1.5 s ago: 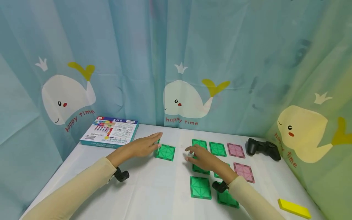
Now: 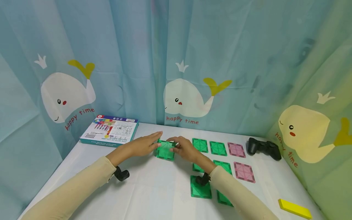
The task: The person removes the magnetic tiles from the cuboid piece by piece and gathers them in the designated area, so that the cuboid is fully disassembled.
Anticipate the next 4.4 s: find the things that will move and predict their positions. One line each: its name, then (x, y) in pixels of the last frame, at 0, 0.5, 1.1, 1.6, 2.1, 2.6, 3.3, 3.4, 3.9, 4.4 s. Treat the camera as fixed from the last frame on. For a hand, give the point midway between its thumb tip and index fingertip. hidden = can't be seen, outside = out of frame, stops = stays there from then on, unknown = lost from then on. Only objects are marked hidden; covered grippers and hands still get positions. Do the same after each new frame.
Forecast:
green square magnetic tile: (166, 150) (183, 147) (224, 167) (255, 196) (253, 199) stops
right hand: (175, 145) (192, 143) (235, 161) (265, 188) (261, 193) (236, 169) (171, 148) (167, 147) (163, 145) (163, 147)

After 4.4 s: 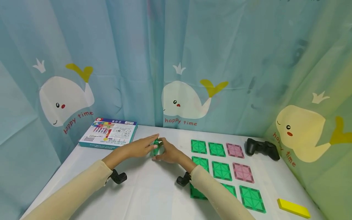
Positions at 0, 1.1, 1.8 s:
green square magnetic tile: (156, 148) (184, 154) (203, 203)
left hand: (164, 140) (153, 153) (153, 153)
right hand: (162, 148) (192, 154) (210, 203)

